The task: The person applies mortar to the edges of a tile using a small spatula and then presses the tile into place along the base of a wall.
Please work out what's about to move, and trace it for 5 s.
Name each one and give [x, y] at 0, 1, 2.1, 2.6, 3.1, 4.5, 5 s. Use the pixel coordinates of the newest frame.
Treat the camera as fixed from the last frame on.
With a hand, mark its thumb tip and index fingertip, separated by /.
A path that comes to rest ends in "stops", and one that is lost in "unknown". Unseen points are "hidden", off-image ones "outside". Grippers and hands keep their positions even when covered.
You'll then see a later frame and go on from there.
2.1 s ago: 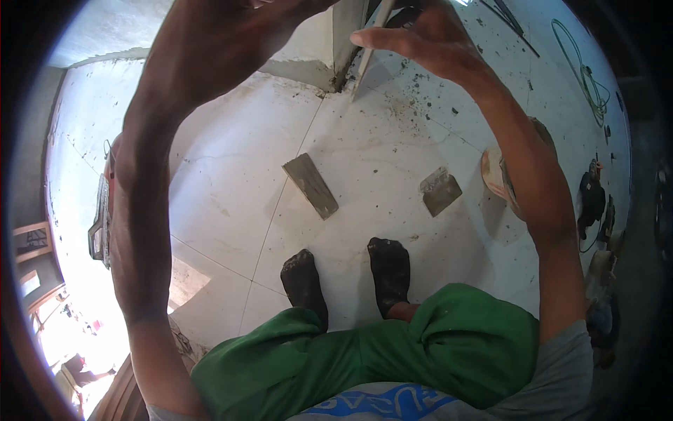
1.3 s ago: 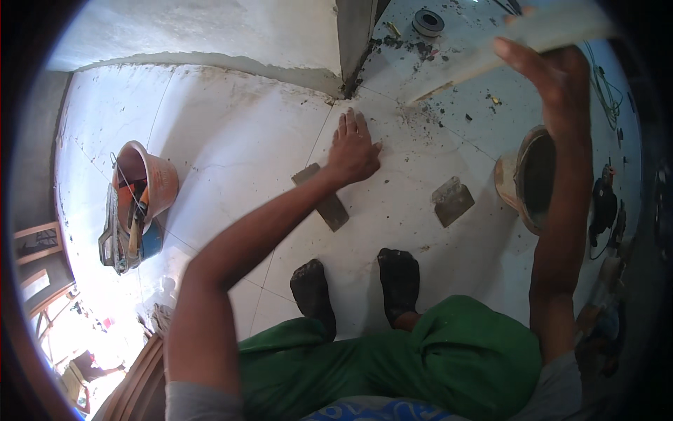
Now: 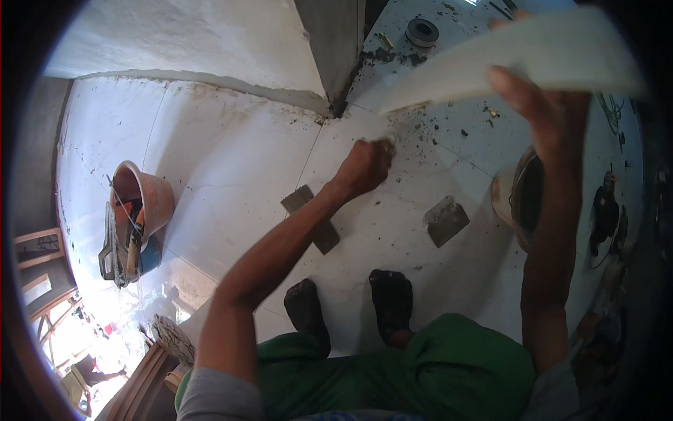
long tile strip with ribbed back: [515, 59] [332, 46] [340, 2] [346, 20] [341, 29] [334, 49] [333, 47]
left hand: [390, 153]/[387, 149] [290, 278]/[289, 264] [254, 82]/[269, 77] [204, 71]/[232, 64] [224, 54]/[243, 65] [314, 1]/[294, 19] [326, 5]/[299, 29]
right hand: [498, 77]/[512, 24] [306, 40]/outside [306, 48]/[333, 7] [317, 47]/[335, 11] [317, 54]/[345, 12] [337, 121]/[347, 78] [339, 116]/[345, 76]

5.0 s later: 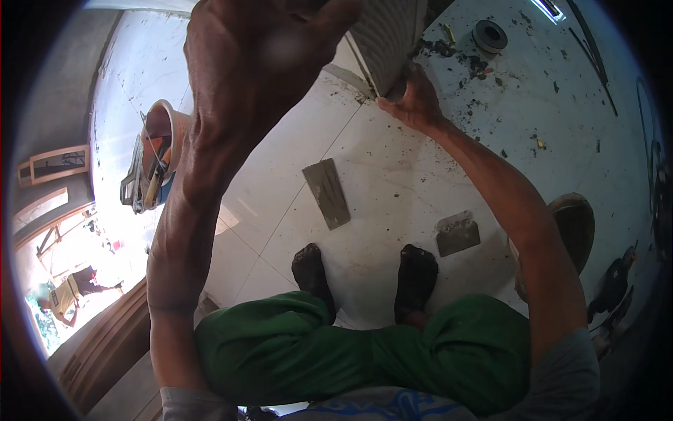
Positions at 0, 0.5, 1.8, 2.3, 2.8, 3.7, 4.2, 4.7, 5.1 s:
long tile strip with ribbed back: [385, 32] [383, 31] hidden [379, 21] [379, 25] [371, 6] [374, 8] [377, 17] [378, 13]
left hand: outside/[333, 17] [376, 6]/[333, 19] [355, 18]/[340, 27] outside/[302, 19] outside/[316, 5] outside/[314, 18] outside/[310, 21] outside/[298, 28] outside/[302, 27]
right hand: [382, 99]/[398, 60] [384, 99]/[400, 62] [385, 99]/[392, 73] [382, 101]/[402, 59] stops

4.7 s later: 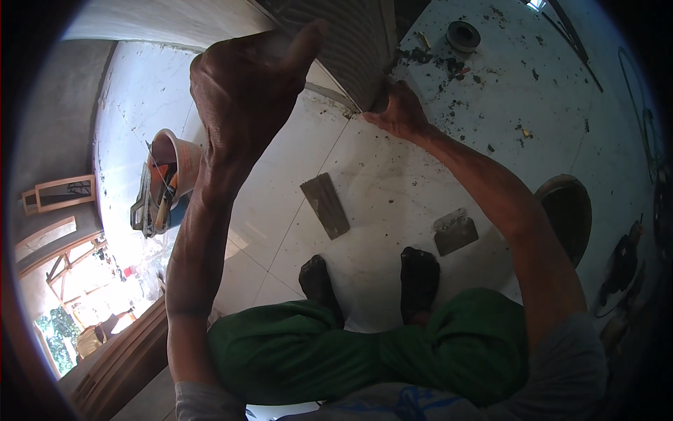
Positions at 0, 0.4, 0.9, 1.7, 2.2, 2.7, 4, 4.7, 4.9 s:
long tile strip with ribbed back: [353, 42] [354, 39] [352, 42] [327, 22] [335, 14] [346, 40] [355, 47] [338, 74] [357, 93]
left hand: [319, 40]/[289, 65] [322, 37]/[292, 64] [319, 38]/[292, 55] [309, 36]/[290, 73] [322, 37]/[302, 59] [303, 46]/[295, 50] [323, 35]/[299, 54] [319, 25]/[297, 58] [327, 18]/[305, 57]
right hand: [369, 114]/[379, 79] [369, 113]/[381, 78] [369, 114]/[380, 84] [365, 115]/[375, 79] [372, 114]/[383, 79] [369, 116]/[385, 77] [370, 113]/[387, 74] [399, 105]/[399, 97] [487, 114]/[487, 104]

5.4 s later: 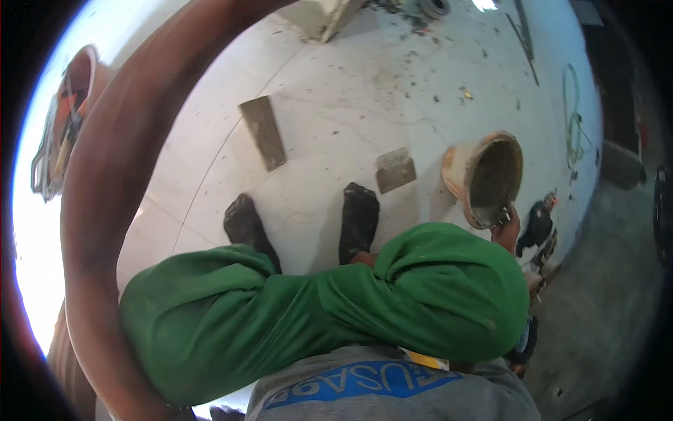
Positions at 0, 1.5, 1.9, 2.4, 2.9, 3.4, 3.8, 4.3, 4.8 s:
long tile strip with ribbed back: [343, 15] outside outside outside outside outside outside outside outside
mortar bucket: [484, 179] [439, 91] stops
small flat spatula: [395, 171] [395, 171] [395, 171] [395, 171] [420, 191] [451, 128] [465, 133] [452, 110] hidden
left hand: outside outside outside [394, 194]/[396, 169] [410, 199]/[410, 176] [457, 105]/[441, 99] [493, 115]/[474, 112] [456, 101]/[453, 86] [481, 84]/[487, 73]
right hand: [514, 205]/[505, 205] [409, 0]/[420, 2] outside outside outside outside outside outside outside

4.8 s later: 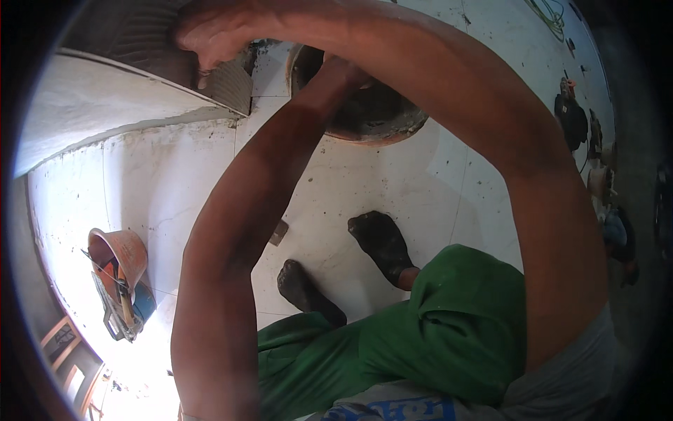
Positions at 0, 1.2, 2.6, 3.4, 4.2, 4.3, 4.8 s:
long tile strip with ribbed back: [173, 55] [204, 73] [217, 54] [214, 57] [211, 57] [213, 54] [214, 64]
mortar bucket: [360, 89] [373, 182] stops
small flat spatula: hidden [393, 205] [234, 168] [230, 116] [231, 125] [228, 120] [186, 147]
left hand: [390, 40]/[387, 25] [401, 194]/[394, 187] [223, 174]/[222, 167] [237, 119]/[240, 116] [227, 127]/[231, 135] [220, 121]/[226, 126] [174, 152]/[186, 152]
right hand: [206, 64]/[217, 41] [207, 67]/[212, 36] [220, 64]/[224, 45] [218, 64]/[226, 43] stops

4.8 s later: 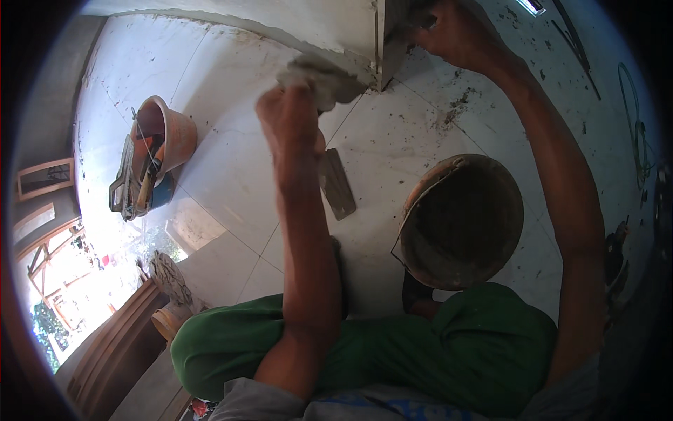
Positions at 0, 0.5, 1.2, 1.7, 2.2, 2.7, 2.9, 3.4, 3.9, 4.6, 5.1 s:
long tile strip with ribbed back: [395, 29] [390, 36] [395, 27] [385, 31] [382, 29] [402, 24] [397, 24] [393, 19] [400, 19] [396, 21] [393, 20]
small flat spatula: [321, 82] [356, 96] [391, 108] [360, 101] [332, 98] [354, 124] [360, 120] [365, 82] [401, 102] [353, 92] [339, 97]
left hand: [308, 79]/[319, 87] [352, 91]/[359, 90] [389, 120]/[395, 126] [352, 106]/[349, 116] [324, 103]/[333, 95] [340, 126]/[349, 121] [348, 121]/[359, 117] [383, 90]/[370, 82] [418, 114]/[403, 101] [354, 95]/[361, 88] [337, 93]/[341, 91]
right hand: [404, 29]/[407, 16] [417, 30]/[425, 29] [411, 35]/[416, 18] [401, 28]/[408, 19] [407, 39]/[410, 28] [393, 49]/[395, 65] [391, 48]/[386, 61] [386, 47]/[392, 68] [391, 51]/[395, 63] [388, 50]/[396, 63] [384, 50]/[390, 59]

